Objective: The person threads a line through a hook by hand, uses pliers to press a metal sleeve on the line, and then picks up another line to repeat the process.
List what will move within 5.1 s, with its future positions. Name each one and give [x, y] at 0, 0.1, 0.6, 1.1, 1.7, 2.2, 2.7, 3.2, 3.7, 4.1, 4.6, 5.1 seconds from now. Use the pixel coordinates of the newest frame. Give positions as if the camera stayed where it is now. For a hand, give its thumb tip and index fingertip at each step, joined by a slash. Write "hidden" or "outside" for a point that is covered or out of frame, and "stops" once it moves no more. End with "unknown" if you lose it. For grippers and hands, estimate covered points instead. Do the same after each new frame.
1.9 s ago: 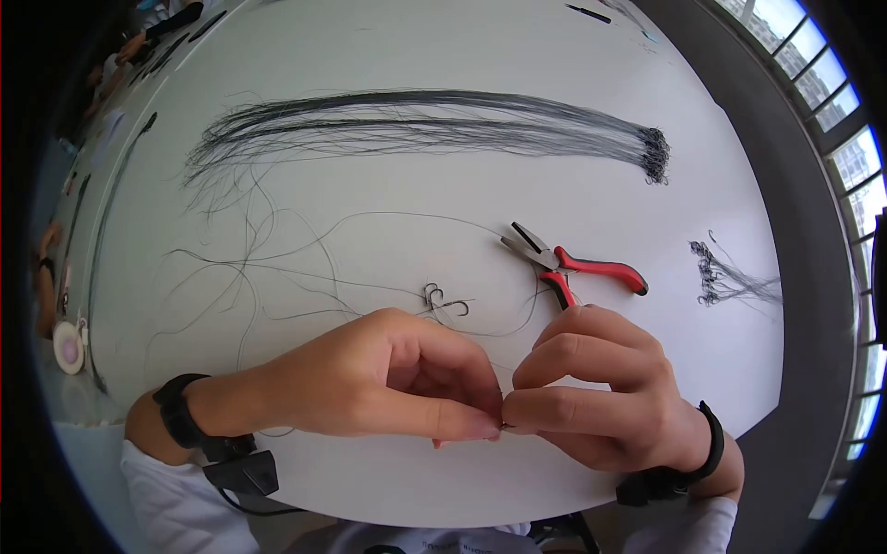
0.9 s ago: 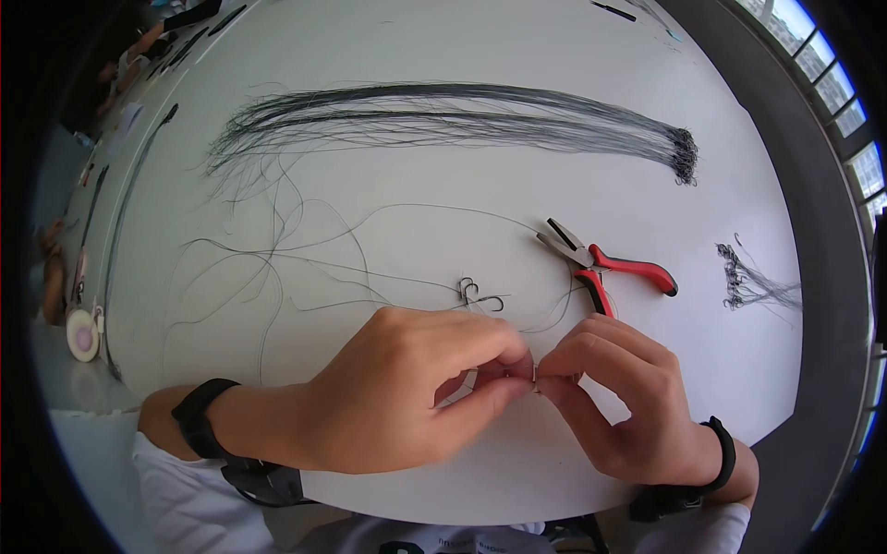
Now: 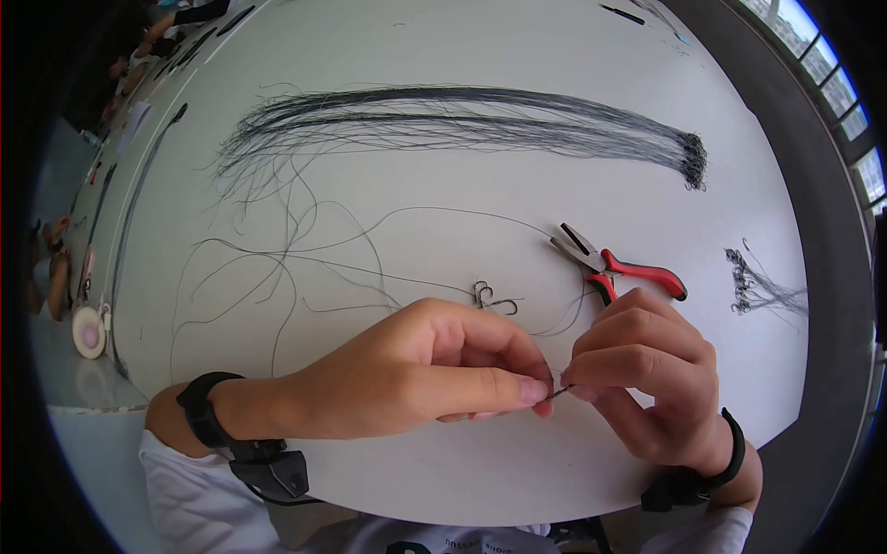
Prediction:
fishing hook with thin line: [560, 392] [560, 392] [555, 389] [550, 387] [547, 408] [556, 391] [559, 389] [558, 390] [556, 388] [556, 388] [554, 391] [548, 393]
left hand: [531, 393]/[546, 397] [529, 391]/[544, 396] [521, 399]/[532, 390] [522, 396]/[534, 380] [525, 419]/[534, 411] [517, 392]/[534, 383] [518, 379]/[528, 385] [515, 378]/[527, 380] [512, 391]/[532, 380] [514, 402]/[524, 385] [515, 382]/[536, 374] [506, 389]/[531, 379]
right hand: [573, 385]/[577, 375] [575, 388]/[577, 378] [576, 390]/[573, 384] [573, 391]/[573, 382] [571, 402]/[566, 391] [577, 395]/[562, 397] [569, 392]/[557, 399] [575, 392]/[560, 403] [574, 398]/[568, 387] [584, 394]/[574, 385] [574, 402]/[571, 392] [566, 400]/[564, 387]

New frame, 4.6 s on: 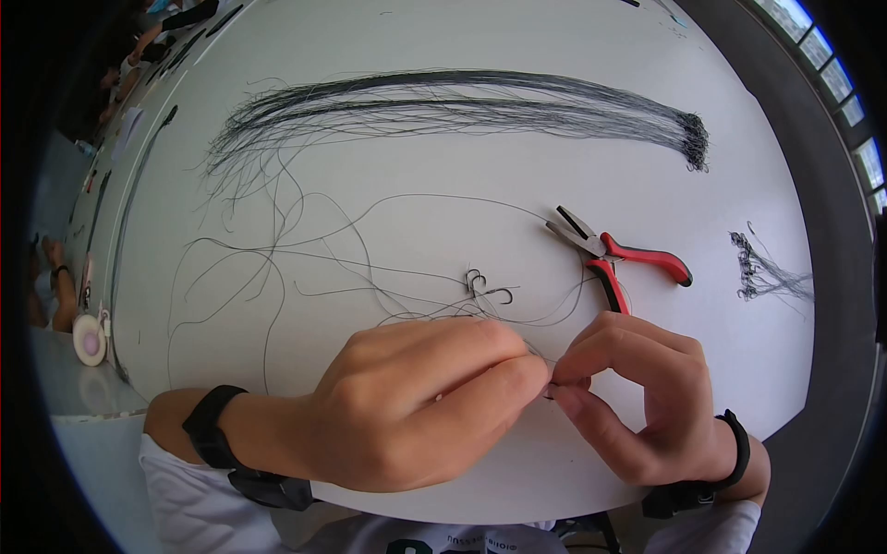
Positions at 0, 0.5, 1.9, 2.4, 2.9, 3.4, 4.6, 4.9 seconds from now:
fishing hook with thin line: [550, 386] [544, 389] [562, 375] [571, 369] [573, 378] [565, 379] [555, 378] [549, 386]
left hand: [509, 377]/[530, 370] [499, 385]/[524, 375] [520, 376]/[530, 359] [455, 285]/[431, 327] [415, 259]/[380, 284] [519, 382]/[533, 367] [513, 388]/[531, 373] [512, 387]/[527, 371]
right hand: [572, 398]/[569, 388] [565, 396]/[561, 383] [579, 389]/[578, 375] [589, 385]/[575, 384] [587, 389]/[582, 382] [586, 388]/[585, 378] [577, 380]/[575, 369] [565, 387]/[565, 375]

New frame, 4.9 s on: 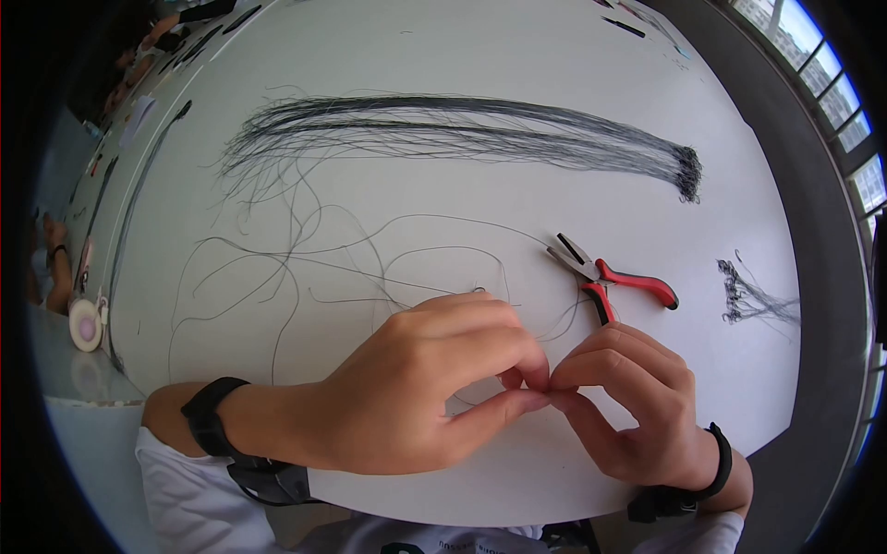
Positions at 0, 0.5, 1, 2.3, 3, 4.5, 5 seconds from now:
red-handled pliers: [600, 280] [600, 280] [600, 280] [581, 347] [581, 343] [593, 340] [594, 342]
fishing hook with thin line: [549, 392] [552, 374] [537, 336] [521, 289] [521, 289] [532, 295] [532, 295]
left hand: [516, 392]/[531, 378] [523, 385]/[529, 374] [506, 349]/[507, 339] [478, 302]/[483, 295] [484, 312]/[482, 296] [489, 324]/[495, 290] [493, 328]/[501, 296]
right hand: [562, 395]/[563, 382] [561, 403]/[557, 380] [602, 334]/[631, 276] [565, 380]/[585, 395] [574, 370]/[586, 386] [587, 368]/[598, 379] [583, 369]/[599, 369]

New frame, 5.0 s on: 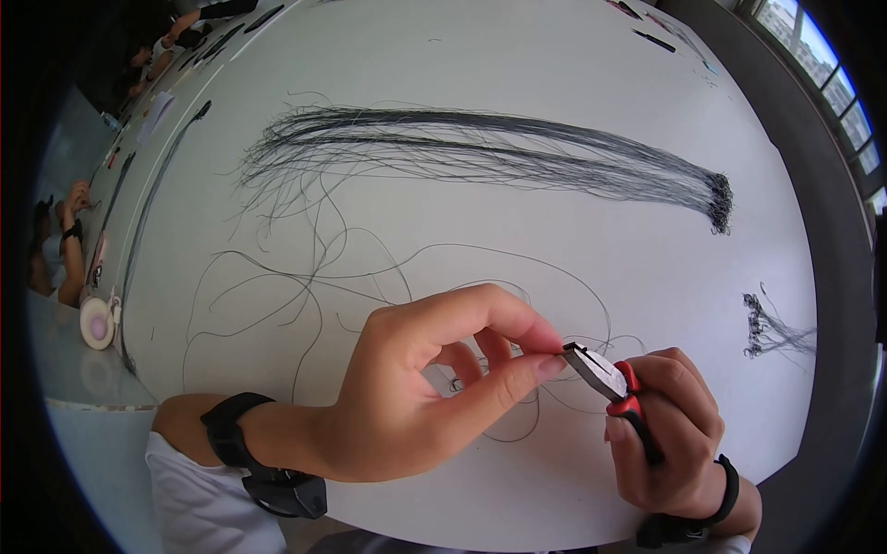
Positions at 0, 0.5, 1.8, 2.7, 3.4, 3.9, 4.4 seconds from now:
red-handled pliers: [626, 393] [624, 390] [631, 385] [651, 301] stops
fishing hook with thin line: [571, 348] [567, 344] [550, 314] [576, 383] [585, 414] [637, 369] [582, 535]
left hand: [529, 378]/[540, 348] [518, 365]/[531, 344] [527, 340]/[525, 322] [535, 403]/[535, 394] [553, 428]/[560, 420] [569, 427]/[581, 453] [571, 423]/[584, 444]
right hand: [611, 416]/[627, 416] [605, 419]/[631, 415] [615, 420]/[639, 411] [649, 331]/[659, 322] [598, 415]/[603, 412] [651, 368]/[654, 361] [599, 526]/[592, 533]

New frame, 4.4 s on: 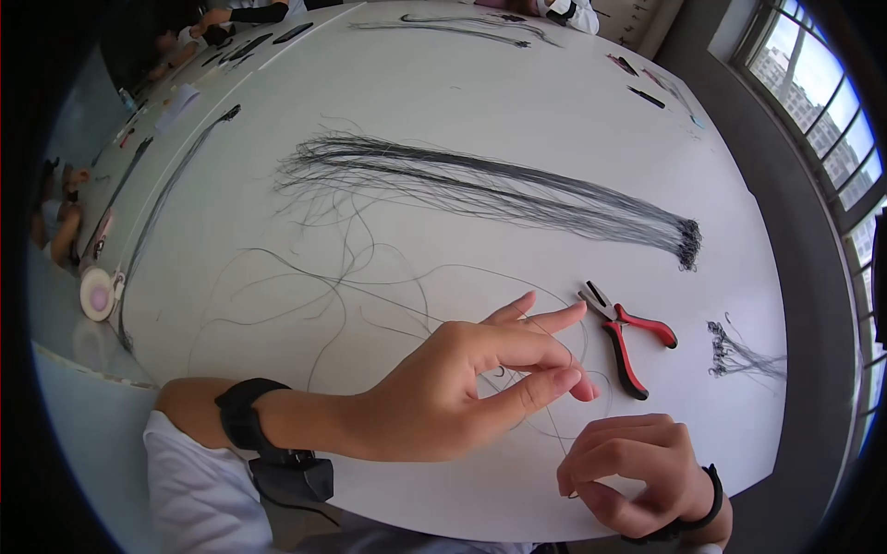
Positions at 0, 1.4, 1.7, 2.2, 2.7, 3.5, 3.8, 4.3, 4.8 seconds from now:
fishing hook with thin line: [572, 492] [566, 434] [565, 428] [570, 420] [561, 371] [574, 407] [573, 409] [561, 409] [563, 386]
left hand: [561, 384]/[570, 408] [539, 429]/[549, 435] [535, 432]/[551, 442] [544, 431]/[562, 432] [538, 384]/[548, 387] [544, 420]/[557, 421] [545, 423]/[557, 420] [530, 415]/[547, 408] [532, 400]/[547, 393]
right hand: [586, 485]/[581, 487] [580, 437]/[585, 427] [578, 435]/[582, 414] [587, 426]/[584, 403] [626, 357]/[642, 345] [583, 411]/[589, 392] [580, 410]/[583, 393] [577, 415]/[581, 400] [580, 407]/[589, 390]

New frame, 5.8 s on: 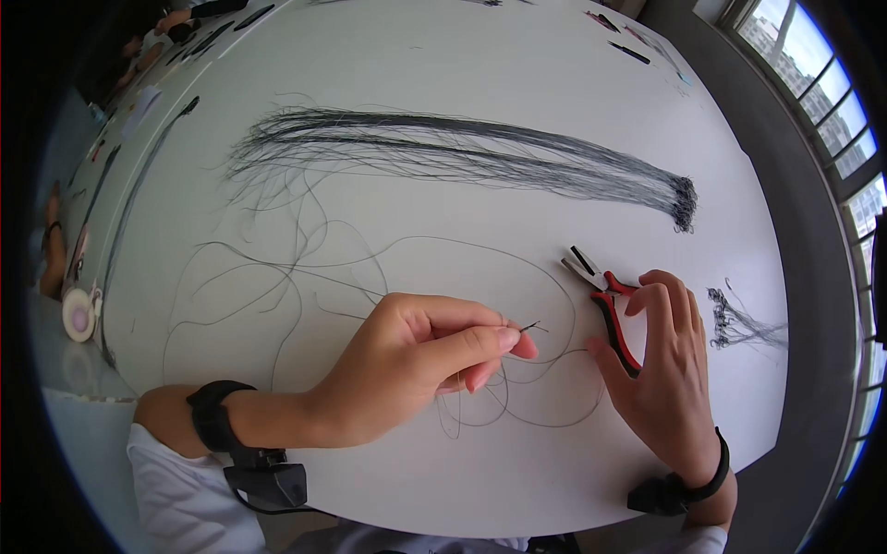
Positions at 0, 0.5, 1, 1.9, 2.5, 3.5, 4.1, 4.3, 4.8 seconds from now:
red-handled pliers: [608, 291] [611, 331] [595, 342] [595, 343] [608, 298] stops
fishing hook with thin line: [529, 327] [527, 305] [530, 315] [537, 319] [551, 366] [546, 406] [550, 405] [553, 406] [559, 418]
left hand: [510, 333]/[524, 356] [492, 313]/[520, 335] [498, 328]/[530, 341] [507, 322]/[511, 341] [517, 375]/[521, 388] [524, 409]/[529, 398] [523, 393]/[534, 389] [523, 395]/[534, 391] [511, 406]/[535, 405]
right hand: [605, 345]/[634, 311] [581, 373]/[613, 344] [571, 373]/[601, 357] [584, 367]/[605, 367] [608, 324]/[621, 318] [556, 415]/[556, 406] [572, 418]/[565, 410] [575, 415]/[562, 409] [575, 425]/[555, 432]

